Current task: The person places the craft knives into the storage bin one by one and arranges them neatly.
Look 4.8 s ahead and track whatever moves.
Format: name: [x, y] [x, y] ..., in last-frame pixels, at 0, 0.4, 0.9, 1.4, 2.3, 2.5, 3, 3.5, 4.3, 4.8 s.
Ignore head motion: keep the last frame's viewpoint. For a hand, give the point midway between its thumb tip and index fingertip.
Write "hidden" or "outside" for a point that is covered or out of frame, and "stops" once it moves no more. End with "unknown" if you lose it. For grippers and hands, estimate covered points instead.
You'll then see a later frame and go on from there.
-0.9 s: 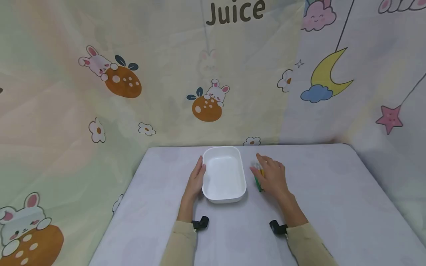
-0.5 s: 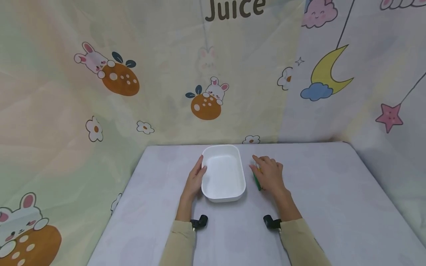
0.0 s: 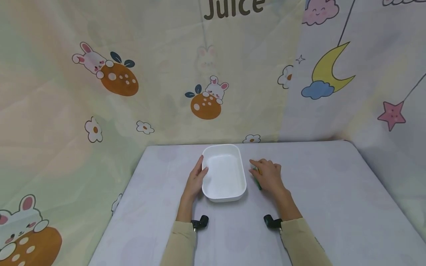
green craft knife: [257, 180] [256, 175] [253, 175] [252, 176] [252, 173] [252, 169] [254, 164] [247, 163] [229, 167] [220, 167]
right hand: [252, 166] [251, 172] [251, 176] [251, 175] [250, 164] [251, 161] [253, 159] [247, 159] [228, 162] [218, 163]

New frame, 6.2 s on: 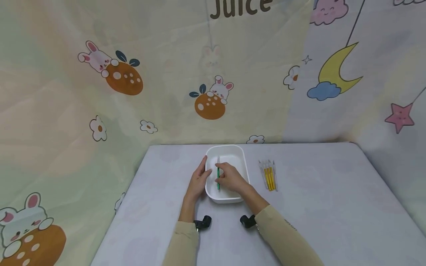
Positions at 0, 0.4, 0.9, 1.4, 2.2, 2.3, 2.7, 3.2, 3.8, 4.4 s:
green craft knife: [218, 176] [219, 178] [219, 181] [218, 181] [215, 183] stops
right hand: [216, 173] [216, 176] [216, 179] [216, 180] [216, 173] [217, 170] [223, 167] [236, 161] [249, 162] [260, 161]

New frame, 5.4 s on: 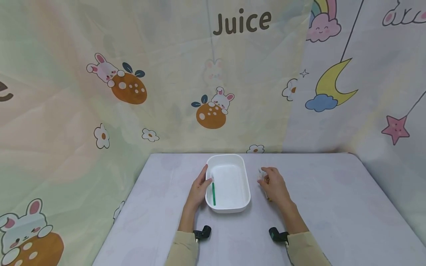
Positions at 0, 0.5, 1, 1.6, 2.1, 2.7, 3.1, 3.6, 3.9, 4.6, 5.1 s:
right hand: [262, 175] [261, 178] [258, 179] [255, 181] [252, 182] [252, 182] [253, 183] [252, 185] [253, 184] [254, 180] [254, 173]

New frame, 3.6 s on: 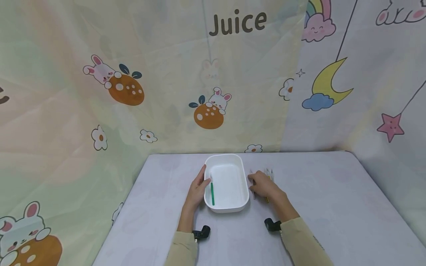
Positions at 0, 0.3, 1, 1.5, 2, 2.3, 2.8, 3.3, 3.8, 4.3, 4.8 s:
silver craft knife: [253, 185] [254, 185] [253, 183] [253, 178] [252, 172] [252, 170] [246, 168] [239, 170] [234, 172] [229, 173] [225, 174]
right hand: [250, 184] [251, 183] [252, 179] [252, 173] [251, 169] [251, 166] [245, 165] [239, 167] [233, 168] [228, 170] [224, 171]

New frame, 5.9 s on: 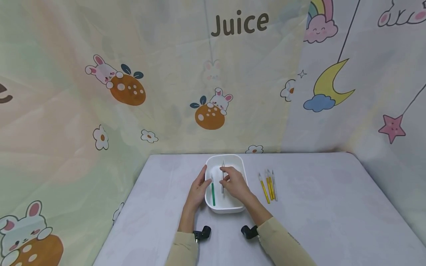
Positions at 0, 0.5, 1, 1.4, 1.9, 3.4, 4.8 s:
silver craft knife: [223, 179] [222, 182] [222, 184] [222, 185] [221, 188] [219, 191] [216, 192]
right hand: [221, 176] [221, 179] [220, 182] [220, 184] [219, 187] [217, 192] [216, 186]

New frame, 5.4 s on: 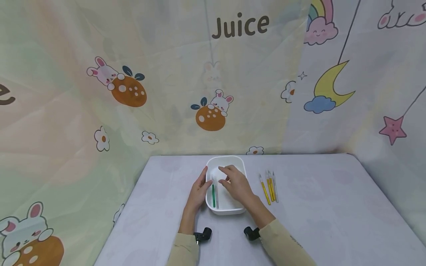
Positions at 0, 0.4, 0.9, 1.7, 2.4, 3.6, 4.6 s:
right hand: [220, 175] [227, 172] [234, 172] [247, 169] [255, 167] [259, 170] [260, 174]

